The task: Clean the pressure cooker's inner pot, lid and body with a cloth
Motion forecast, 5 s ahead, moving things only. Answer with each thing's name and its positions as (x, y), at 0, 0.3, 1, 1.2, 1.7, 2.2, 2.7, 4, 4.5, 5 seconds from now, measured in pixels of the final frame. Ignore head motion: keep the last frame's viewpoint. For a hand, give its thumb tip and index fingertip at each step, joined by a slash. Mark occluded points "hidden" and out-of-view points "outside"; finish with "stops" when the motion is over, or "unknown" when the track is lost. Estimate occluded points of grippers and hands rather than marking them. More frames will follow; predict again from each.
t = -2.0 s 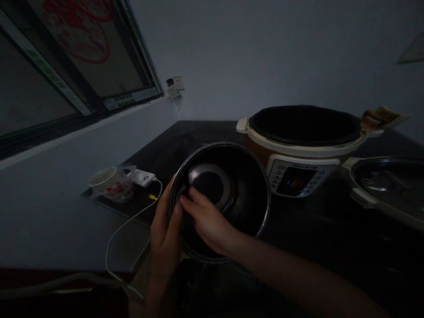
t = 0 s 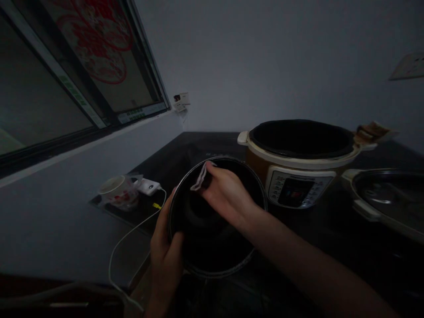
black metal inner pot: (217, 216) (216, 213) (216, 213) (218, 213) (222, 213) (220, 209) (226, 211) (222, 215) (220, 219) (219, 218)
black and grey cloth: (203, 179) (224, 178) (195, 242) (203, 241) (236, 178) (210, 176) (248, 191) (203, 251) (252, 205) (251, 181)
left hand: (182, 225)/(175, 195) (181, 222)/(173, 194) (184, 220)/(179, 189) (186, 219)/(183, 187) (191, 212)/(192, 180) (190, 203)/(194, 173) (196, 207)/(201, 175) (194, 221)/(184, 191) (187, 217)/(181, 190) (183, 217)/(176, 191)
right hand: (205, 164)/(204, 164) (229, 156)/(218, 149) (188, 224)/(177, 236) (208, 247)/(202, 245) (237, 192)/(220, 183) (217, 182)/(199, 183) (240, 210)/(237, 201) (202, 291)/(195, 243) (247, 230)/(248, 213) (257, 200)/(250, 192)

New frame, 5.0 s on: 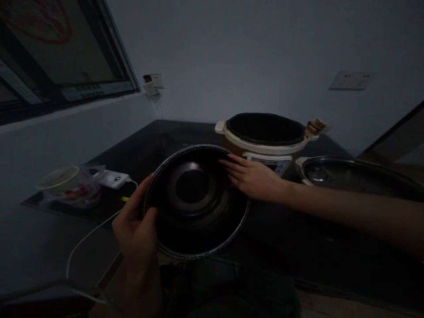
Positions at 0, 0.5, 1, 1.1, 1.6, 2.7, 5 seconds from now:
black metal inner pot: (197, 201) (197, 199) (200, 202) (200, 202) (200, 204) (205, 204) hidden
black and grey cloth: (227, 166) (185, 239) (230, 206) (234, 192) (214, 161) (171, 208) (206, 189)
right hand: (232, 183)/(225, 176) (188, 250)/(174, 239) (230, 226)/(226, 214) (233, 210)/(228, 201) (226, 169)/(211, 171) (168, 202)/(159, 190) (200, 203)/(205, 181)

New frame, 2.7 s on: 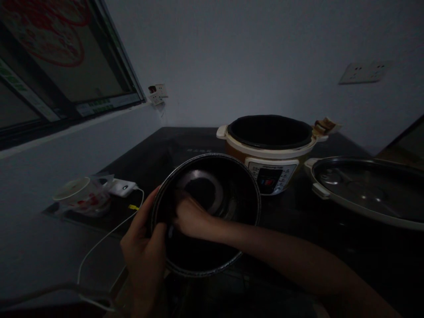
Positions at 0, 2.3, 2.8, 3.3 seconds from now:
black and grey cloth: (174, 217) (210, 196) (187, 203) (199, 186)
right hand: (171, 211)/(162, 199) (203, 211)/(208, 187) (184, 230)/(174, 207) (194, 207)/(186, 182)

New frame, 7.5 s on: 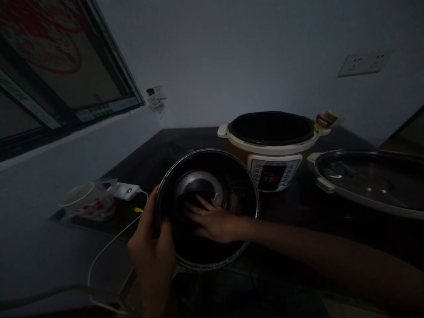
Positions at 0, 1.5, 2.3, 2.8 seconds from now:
black and grey cloth: (195, 208) (184, 231) (222, 265) (273, 233)
left hand: (167, 214)/(155, 189) (169, 219)/(156, 193) (169, 214)/(156, 191) (162, 205)/(148, 184)
right hand: (192, 236)/(181, 211) (187, 244)/(184, 233) (237, 277)/(216, 264) (291, 230)/(286, 211)

